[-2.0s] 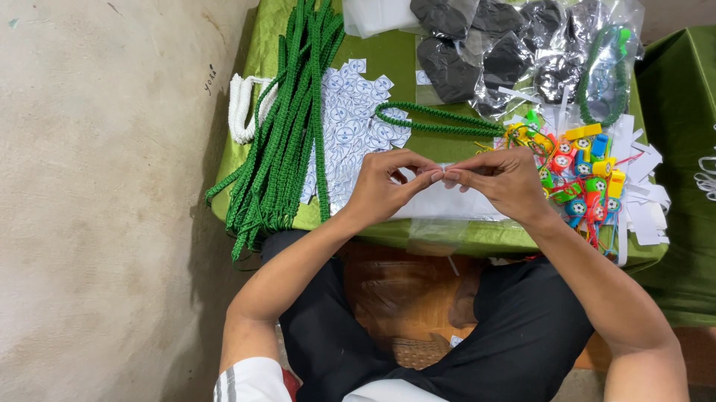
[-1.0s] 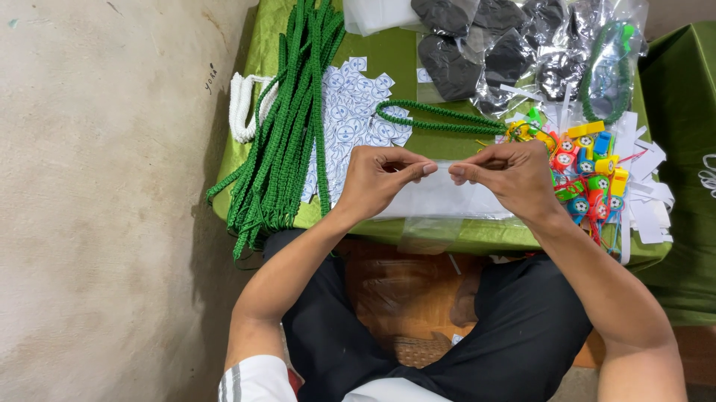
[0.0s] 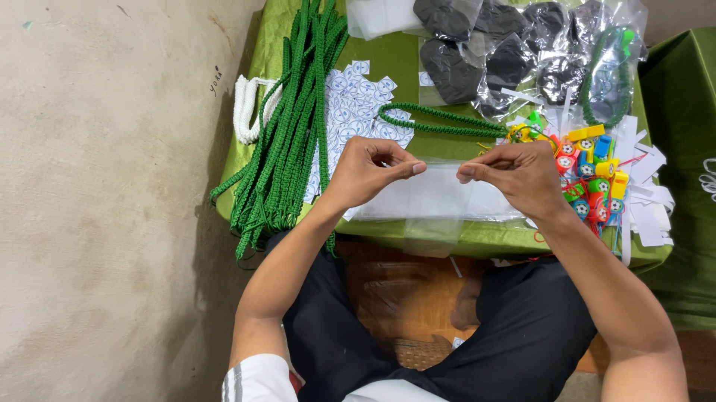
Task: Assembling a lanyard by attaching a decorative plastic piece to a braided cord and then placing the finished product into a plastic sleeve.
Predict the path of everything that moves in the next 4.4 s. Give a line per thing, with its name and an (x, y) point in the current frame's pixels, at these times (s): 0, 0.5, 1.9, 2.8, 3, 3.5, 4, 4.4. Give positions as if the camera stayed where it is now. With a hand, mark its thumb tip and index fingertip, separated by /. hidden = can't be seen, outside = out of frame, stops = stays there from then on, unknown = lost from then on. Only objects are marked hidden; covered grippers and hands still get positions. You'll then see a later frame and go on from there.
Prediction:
clear plastic sleeve: (437, 209) (432, 203) (428, 214) (428, 215) (427, 213) (427, 212) (424, 207) (412, 196)
left hand: (422, 168)/(418, 166) (414, 159)/(415, 157) (439, 177)/(440, 172) (435, 171)/(434, 173) (431, 165)/(430, 166) (425, 156)/(421, 158) (404, 135)/(402, 139) (375, 116)/(375, 122)
right hand: (462, 169)/(463, 165) (463, 165)/(461, 159) (443, 181)/(435, 174) (438, 185)/(435, 180) (438, 191)/(436, 186) (437, 200)/(434, 196) (443, 208)/(437, 207) (447, 213)/(443, 216)

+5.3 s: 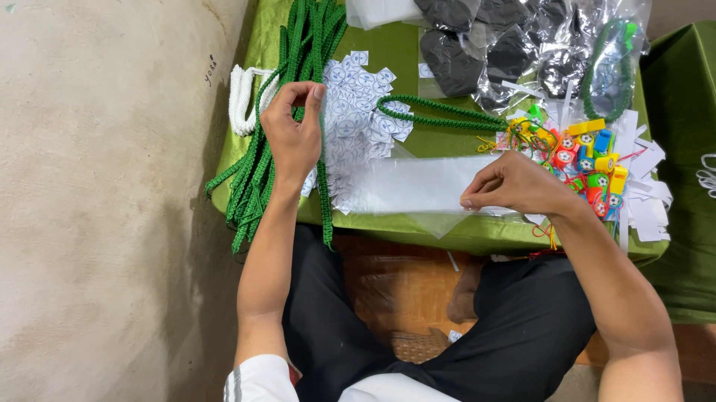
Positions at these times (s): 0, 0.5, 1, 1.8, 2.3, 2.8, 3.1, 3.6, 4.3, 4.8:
clear plastic sleeve: (394, 165) (400, 145) (412, 131) (434, 128) (442, 125) (456, 128) (438, 135) (445, 148) (475, 160) (467, 161)
left hand: (316, 83)/(322, 92) (300, 80)/(311, 88) (304, 83)/(314, 93) (319, 90)/(332, 113) (332, 96)/(358, 115) (385, 132)/(379, 94) (394, 136)/(379, 97) (426, 157)/(410, 127) (438, 178)/(441, 176) (438, 179)/(439, 176)
right hand: (468, 204)/(464, 205) (487, 160)/(482, 154) (509, 121)/(504, 116) (537, 102)/(535, 100) (551, 96)/(545, 97) (568, 90)/(564, 84) (488, 128)/(493, 115) (427, 183)/(427, 183) (445, 173)/(447, 175) (441, 179)/(439, 180)

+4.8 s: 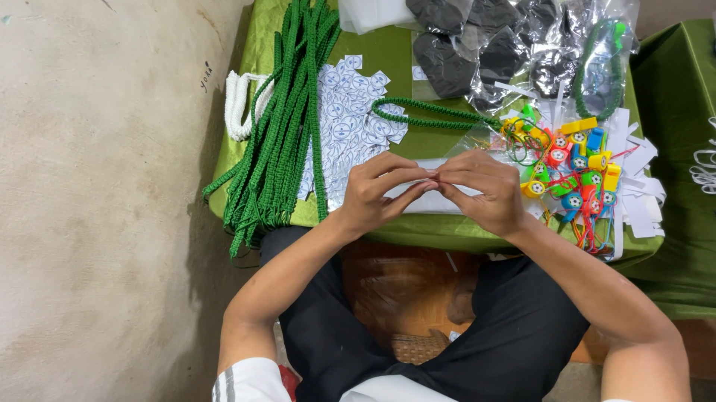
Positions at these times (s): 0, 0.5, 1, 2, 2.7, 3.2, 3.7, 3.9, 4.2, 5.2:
clear plastic sleeve: (461, 161) (445, 163) (420, 172) (429, 136) (443, 233) (420, 195) (415, 203) (411, 205) (404, 205) (399, 203)
green braided lanyard with yellow whistle: (445, 116) (445, 116) (445, 116) (445, 116) (445, 116) (445, 116) (450, 123) (456, 125) (470, 116) (486, 122)
left hand: (432, 179)/(433, 176) (414, 165)/(415, 166) (378, 137)/(379, 135) (338, 106)/(343, 114) (423, 203)/(419, 196) (422, 174)/(427, 173) (425, 182)/(422, 181) (420, 176)/(425, 175) (418, 174)/(424, 172) (414, 170)/(412, 160)
right hand: (436, 179)/(434, 180) (436, 182)/(435, 184) (446, 184)/(441, 182) (527, 105)/(523, 103) (470, 151)/(463, 149) (485, 111)/(484, 100) (453, 134)/(449, 113) (462, 134)/(456, 124) (480, 129)/(473, 114) (504, 114)/(496, 108)

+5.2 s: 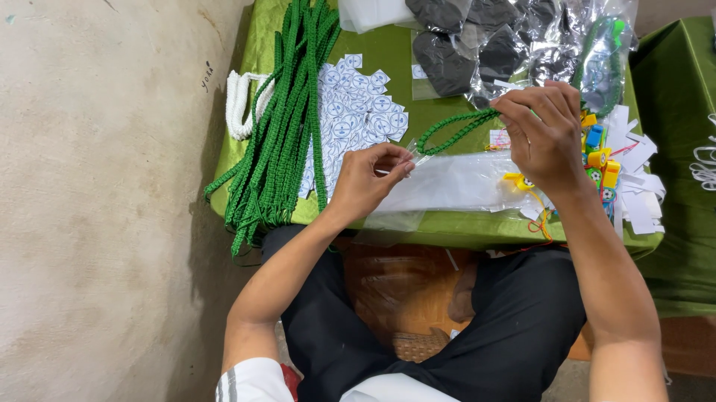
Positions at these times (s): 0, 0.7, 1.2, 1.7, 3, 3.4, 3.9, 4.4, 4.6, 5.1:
clear plastic sleeve: (399, 199) (397, 201) (398, 201) (404, 210) (409, 215) (400, 229) (404, 224) stops
green braided lanyard with yellow whistle: (484, 117) (490, 113) (473, 128) (439, 158) (432, 174) (425, 185) (424, 188) (419, 200) (415, 205) (413, 211)
left hand: (414, 166)/(412, 156) (411, 165)/(411, 159) (416, 169)/(415, 163) (427, 192)/(424, 167) (430, 191)/(431, 171) (430, 184)/(435, 170) stops
right hand: (503, 110)/(495, 104) (518, 103)/(499, 103) (487, 127)/(467, 123) (445, 154)/(434, 156) (477, 127)/(470, 112) (472, 146)/(461, 119) (472, 142)/(477, 108) (460, 150)/(465, 130) (461, 153)/(453, 138) (458, 152)/(455, 136)

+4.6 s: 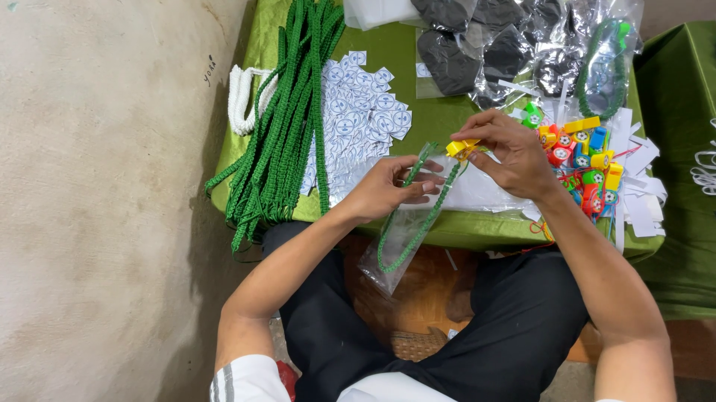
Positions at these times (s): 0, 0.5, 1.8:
clear plastic sleeve: (407, 221) (409, 221) (457, 159)
green braided lanyard with yellow whistle: (421, 204) (418, 210) (456, 151)
left hand: (435, 186)/(440, 170) (438, 188)/(443, 172) (450, 214)/(463, 191)
right hand: (467, 153)/(460, 137) (464, 152)/(461, 135) (483, 114)/(479, 122)

